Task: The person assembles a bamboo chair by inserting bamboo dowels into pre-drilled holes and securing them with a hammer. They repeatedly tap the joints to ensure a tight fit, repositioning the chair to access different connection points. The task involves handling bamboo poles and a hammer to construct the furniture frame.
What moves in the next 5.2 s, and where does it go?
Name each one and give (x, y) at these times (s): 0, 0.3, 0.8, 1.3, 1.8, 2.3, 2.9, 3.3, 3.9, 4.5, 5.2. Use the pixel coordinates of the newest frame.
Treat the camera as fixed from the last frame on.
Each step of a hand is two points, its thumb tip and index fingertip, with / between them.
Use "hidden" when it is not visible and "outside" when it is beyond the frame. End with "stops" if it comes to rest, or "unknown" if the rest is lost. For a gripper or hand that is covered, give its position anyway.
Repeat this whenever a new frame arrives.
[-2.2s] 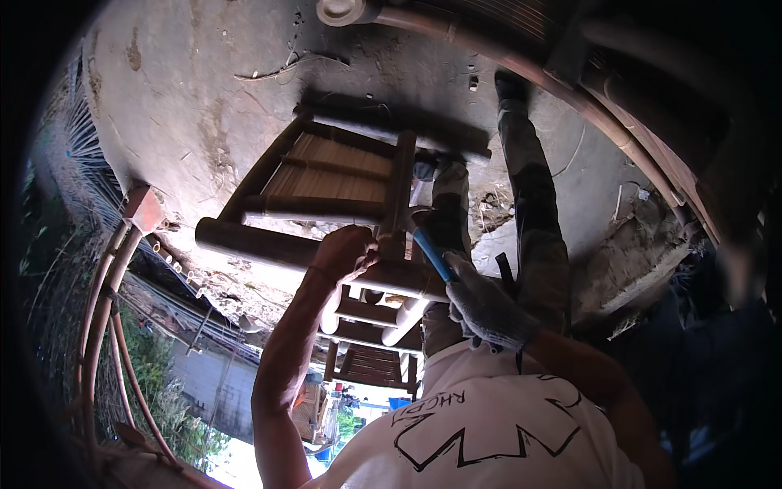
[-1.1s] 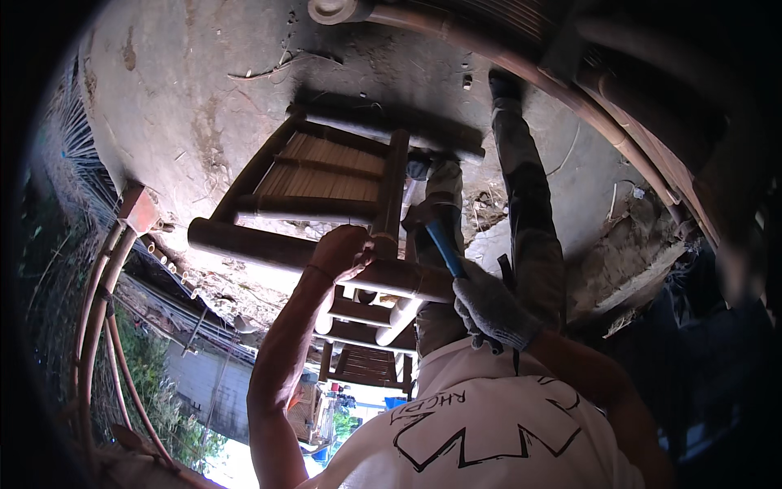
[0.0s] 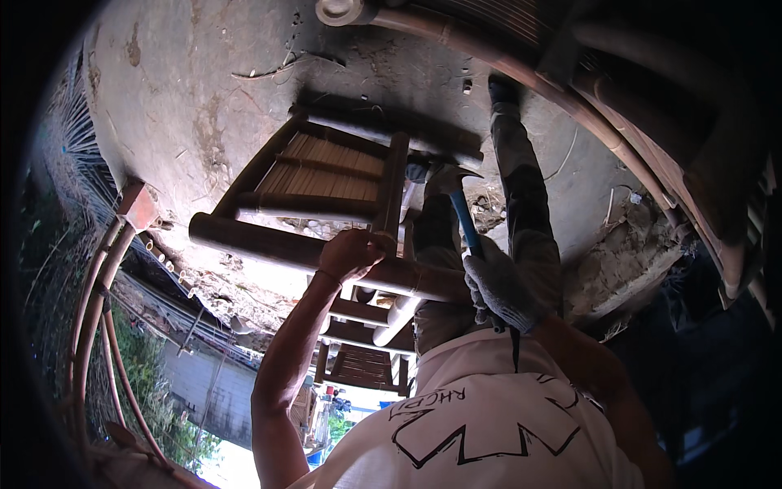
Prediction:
blue-handled claw hammer: (467, 224) (442, 233) (431, 254) (492, 215) (430, 266) (430, 245) (451, 196) (475, 113) (433, 96) (428, 127) (443, 118)
bamboo armchair: (342, 226) (342, 226) (342, 227) (342, 226) (344, 225) (344, 225) (330, 210) stops
left hand: (380, 250)/(380, 246) (381, 251)/(384, 246) (382, 250)/(386, 247) (362, 241)/(355, 248) (352, 235)/(346, 247) (353, 234)/(347, 248) (460, 269)/(445, 278) (456, 171)/(447, 165) (412, 98)/(411, 97) (393, 132)/(393, 133) (404, 129)/(404, 128)
right hand: (467, 259)/(464, 253) (452, 268)/(445, 262) (450, 286)/(447, 270) (460, 270)/(459, 260) (462, 289)/(464, 281) (448, 287)/(459, 287) (457, 235)/(456, 240) (468, 145)/(479, 152) (432, 111)/(434, 114) (434, 143)/(434, 137) (445, 137)/(445, 133)

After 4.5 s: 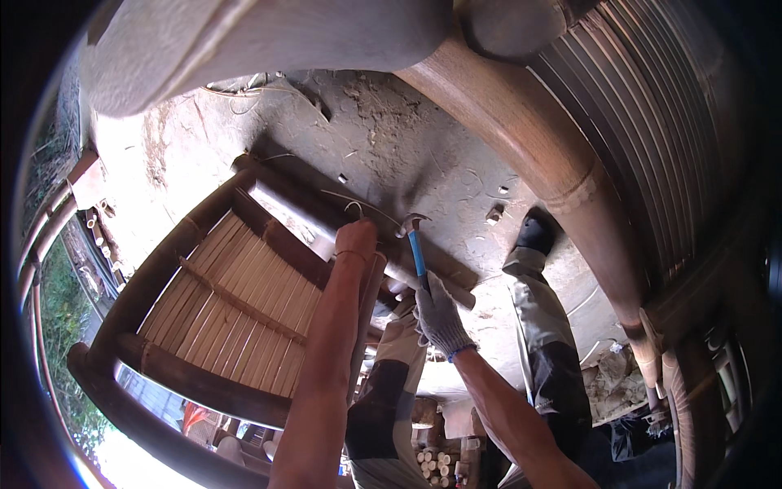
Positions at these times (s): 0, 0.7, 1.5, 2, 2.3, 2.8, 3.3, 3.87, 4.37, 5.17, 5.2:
blue-handled claw hammer: (419, 259) (444, 249) (417, 252) (448, 245) (442, 242) (417, 252) (412, 261) (445, 471) outside hidden hidden
bamboo armchair: (244, 330) (244, 330) (244, 330) (239, 322) (240, 326) (247, 325) (242, 344) (273, 385) outside outside outside
left hand: (368, 236)/(368, 237) (384, 238)/(384, 235) (381, 242)/(377, 237) (377, 271)/(359, 258) (380, 281)/(362, 266) (380, 281)/(365, 263) (377, 261)/(364, 254) (102, 306)/(100, 295) outside/(128, 472) outside outside
right hand: (420, 291)/(422, 274) (437, 282)/(439, 270) (422, 282)/(425, 269) (425, 278)/(430, 275) (423, 282)/(428, 285) (415, 281)/(424, 288) (416, 292)/(422, 300) outside/(432, 487) outside unknown

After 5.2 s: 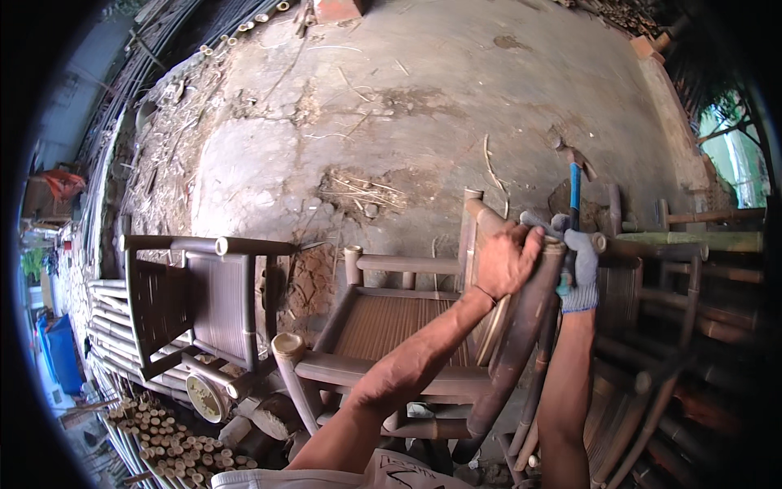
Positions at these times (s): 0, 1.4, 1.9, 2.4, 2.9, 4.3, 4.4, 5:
blue-handled claw hammer: (574, 199) (627, 263) (578, 409) (553, 431) (369, 455) outside outside (481, 482)
bamboo armchair: (418, 333) (419, 271) (428, 307) (428, 314) (426, 321) (426, 321) (426, 321) (433, 317)
left hand: (537, 230)/(527, 238) (301, 355)/(312, 350) (337, 385)/(348, 390) (293, 373)/(292, 381) (279, 318)/(270, 322) (427, 351)/(418, 335) (471, 371)/(470, 351) (496, 390)/(498, 379)
right hand: (571, 232)/(561, 225) (592, 287)/(594, 287) (561, 398)/(556, 391) (531, 428)/(531, 427) (349, 452)/(345, 452) outside outside (474, 481)/(465, 486)

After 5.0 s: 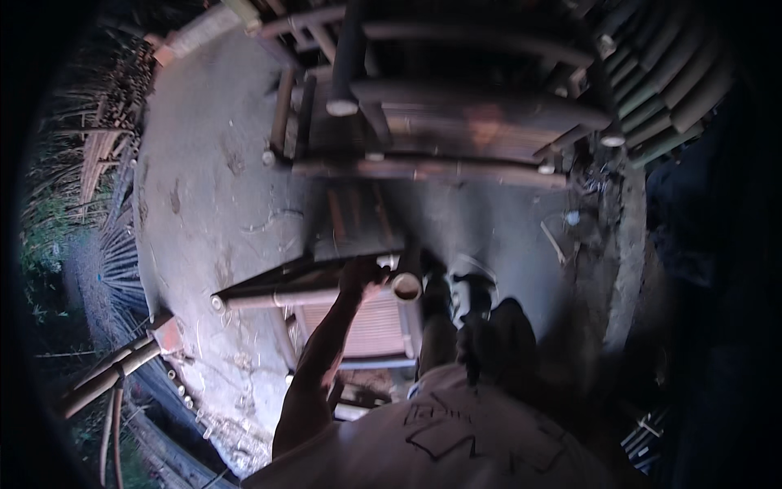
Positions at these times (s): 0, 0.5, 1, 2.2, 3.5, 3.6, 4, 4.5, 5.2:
blue-handled claw hammer: (474, 306) (472, 290) (464, 280) (450, 218) (416, 112) (402, 128) (393, 181) (419, 227) (420, 252)
bamboo armchair: (342, 306) (331, 301) (330, 301) (325, 297) stops
left hand: (383, 270)/(376, 265) (384, 278)/(378, 282) (385, 279)/(379, 283) (469, 250)/(470, 244) (368, 132)/(370, 127) (382, 159)/(382, 152) (382, 219)/(382, 219) (394, 284)/(395, 286) (396, 288)/(395, 294)
right hand: (468, 316)/(464, 331) (446, 316)/(446, 331) (448, 307)/(453, 323) (466, 242)/(476, 243) (407, 144)/(415, 151) (395, 157)/(402, 164) (386, 205)/(391, 213) (437, 239)/(428, 216) (441, 250)/(434, 240)

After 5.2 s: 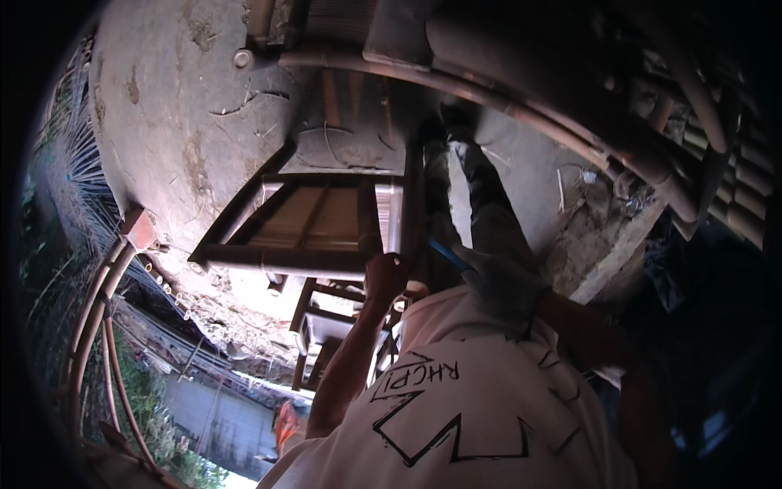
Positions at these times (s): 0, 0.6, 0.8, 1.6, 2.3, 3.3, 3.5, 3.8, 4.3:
blue-handled claw hammer: (447, 254) (478, 225) (460, 238) (475, 209) (454, 237) (448, 255) (499, 197) (477, 188) (448, 264)
right hand: (472, 265)/(466, 241) (489, 249)/(487, 220) (475, 265)/(471, 232) (482, 241)/(482, 215) (471, 262)/(466, 235) (467, 274)/(463, 255) (472, 254)/(471, 233) (476, 245)/(473, 224) (472, 269)/(466, 252)

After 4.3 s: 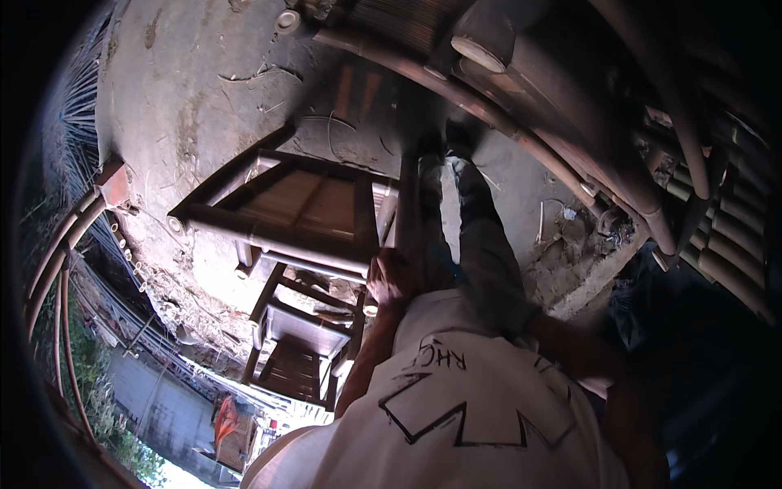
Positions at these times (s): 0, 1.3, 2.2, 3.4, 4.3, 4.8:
blue-handled claw hammer: (447, 263) (441, 217) (543, 175) (232, 103) (169, 135) (238, 179)
bamboo armchair: (308, 222) (299, 236) (299, 236) (302, 232) (296, 229) (287, 233)
left hand: (399, 264)/(393, 258) (449, 255)/(447, 235) (360, 128)/(358, 130) (242, 189)/(234, 185) (232, 194)/(223, 189) (180, 213)/(172, 200)
right hand: (470, 270)/(466, 253) (455, 253)/(458, 244) (532, 179)/(539, 178) (240, 104)/(243, 98) (180, 140)/(180, 134) (240, 200)/(247, 182)

